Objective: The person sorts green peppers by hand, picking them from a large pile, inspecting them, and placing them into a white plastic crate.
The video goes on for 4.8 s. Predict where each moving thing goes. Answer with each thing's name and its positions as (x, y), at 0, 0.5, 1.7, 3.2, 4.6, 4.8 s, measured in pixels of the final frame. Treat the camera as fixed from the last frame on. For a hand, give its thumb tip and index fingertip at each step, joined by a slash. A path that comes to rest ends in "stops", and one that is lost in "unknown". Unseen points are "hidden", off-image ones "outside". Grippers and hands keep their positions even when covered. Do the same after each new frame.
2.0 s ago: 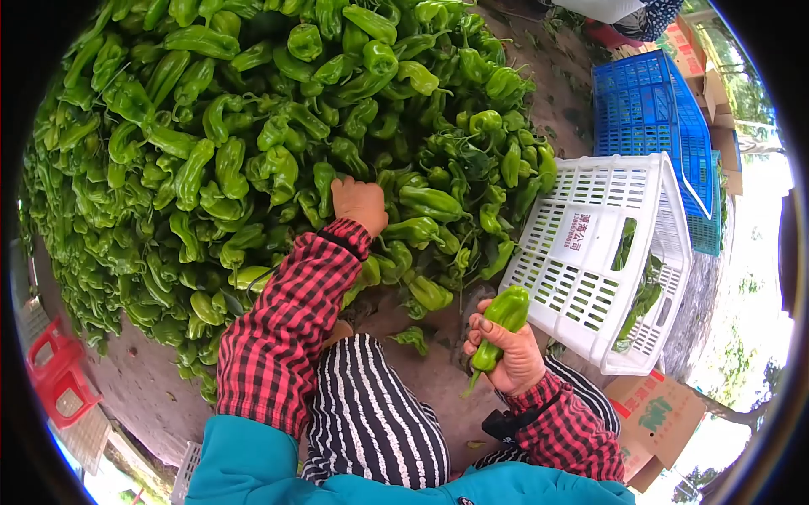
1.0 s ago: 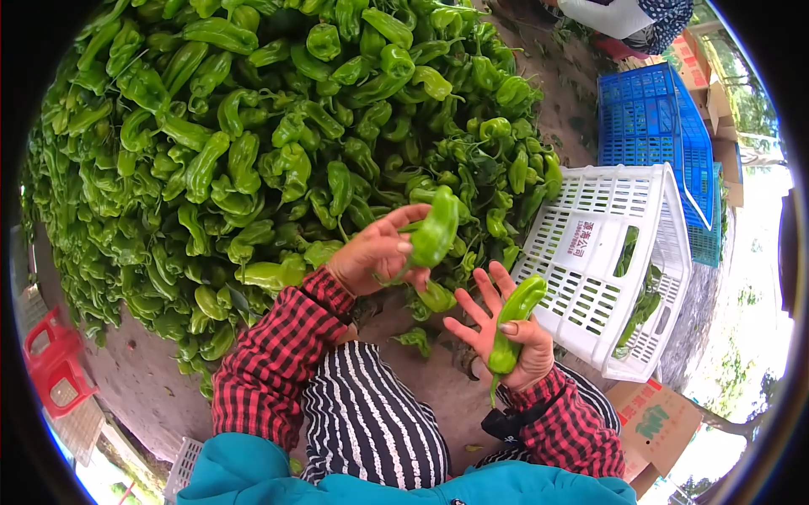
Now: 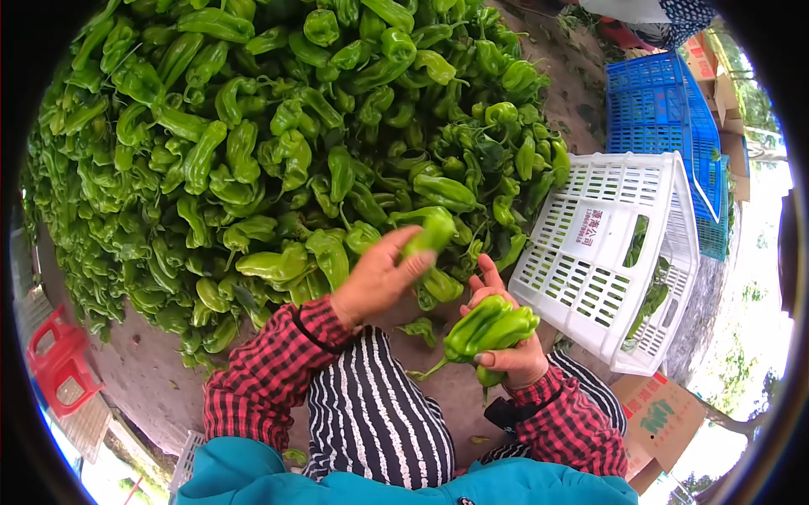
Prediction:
green pepper: (506, 333) (522, 334) hidden hidden hidden hidden
green pepper: (473, 328) (493, 329) hidden hidden hidden hidden
green pepper: (430, 236) (505, 288) hidden hidden hidden hidden
green pepper: (439, 222) (451, 224) (505, 312) hidden hidden hidden
large green pepper: (445, 192) (445, 192) (463, 195) (474, 360) hidden hidden
left hand: (431, 258)/(433, 236) (430, 236)/(427, 211) (439, 205)/(456, 181) (452, 327)/(463, 299) (377, 192)/(378, 187) (387, 196)/(388, 187)
right hand: (480, 358)/(477, 295) (508, 346)/(501, 299) (536, 301)/(530, 291) (518, 345)/(494, 313) (688, 313)/(712, 276) (567, 357)/(587, 281)

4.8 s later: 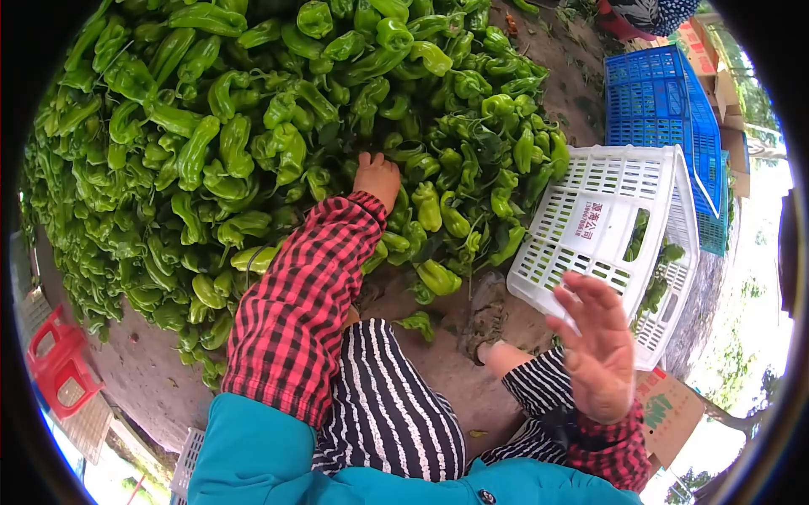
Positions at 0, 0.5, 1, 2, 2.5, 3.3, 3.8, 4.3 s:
light green pepper: hidden hidden (396, 197) (462, 320) (471, 331) hidden hidden hidden
small green pepper: hidden hidden hidden hidden hidden (394, 217) (421, 273) (499, 328)
left hand: (383, 188)/(385, 180) (381, 200)/(387, 185) (377, 179)/(389, 145) (480, 283)/(476, 292) (388, 263)/(391, 240) (397, 239)/(376, 205) (413, 295)/(436, 261) (456, 268)/(454, 247)
right hand: (567, 354)/(587, 277) (476, 353)/(474, 324) (487, 334)/(486, 307) (470, 342)/(463, 310) (481, 361)/(462, 301) (663, 316)/(703, 282) (476, 344)/(483, 315) (501, 317)/(492, 288)

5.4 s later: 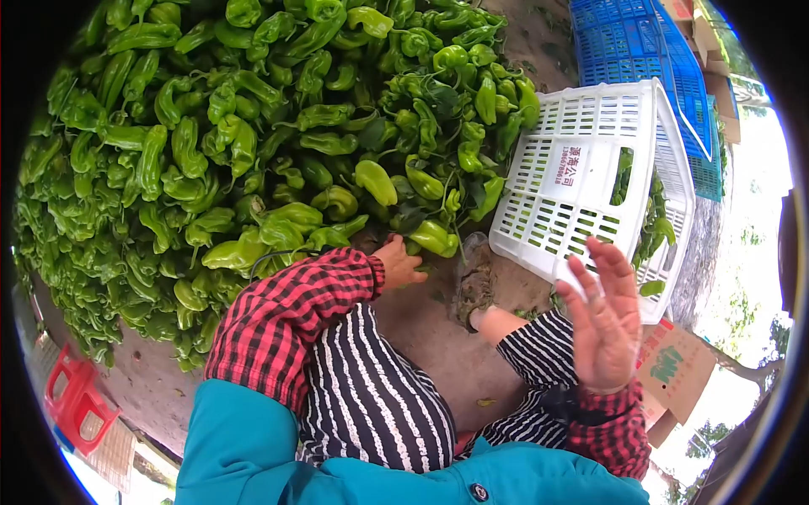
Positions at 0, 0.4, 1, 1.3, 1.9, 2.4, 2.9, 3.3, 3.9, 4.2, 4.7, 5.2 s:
curved green pepper: hidden hidden (434, 221) (495, 206) hidden hidden hidden hidden hidden hidden hidden hidden
bunch of small green peppers: hidden hidden (431, 277) (422, 259) (445, 291) (497, 274) (462, 291) (437, 274) (459, 304) (448, 303) (454, 303) (492, 326)
long dark green pepper: hidden hidden (319, 141) (319, 141) (319, 141) (325, 141) (343, 165) (436, 228) (428, 272) (419, 271) (430, 262) (454, 289)
long light green pepper: hidden hidden hidden hidden hidden hidden hidden hidden hidden (296, 161) (402, 241) (404, 290)
left hand: (403, 273)/(423, 276) (387, 144)/(394, 113) (388, 190)/(435, 210) (399, 222)/(429, 200) (420, 262)/(441, 230) (308, 182)/(320, 169) (306, 160)/(311, 154) (392, 236)/(403, 228) (278, 156)/(278, 140) (287, 166)/(280, 143) (374, 225)/(374, 203) (333, 151)/(332, 130)
right hand: (598, 297)/(610, 245) (505, 290)/(513, 256) (472, 236)/(457, 210) (552, 209)/(527, 193) (447, 281)/(439, 254) (518, 230)/(498, 204) (458, 271)/(448, 231) (450, 257)/(450, 208) (464, 263)/(447, 238) (457, 262)/(440, 239) (472, 257)/(448, 223) (491, 269)/(445, 233)

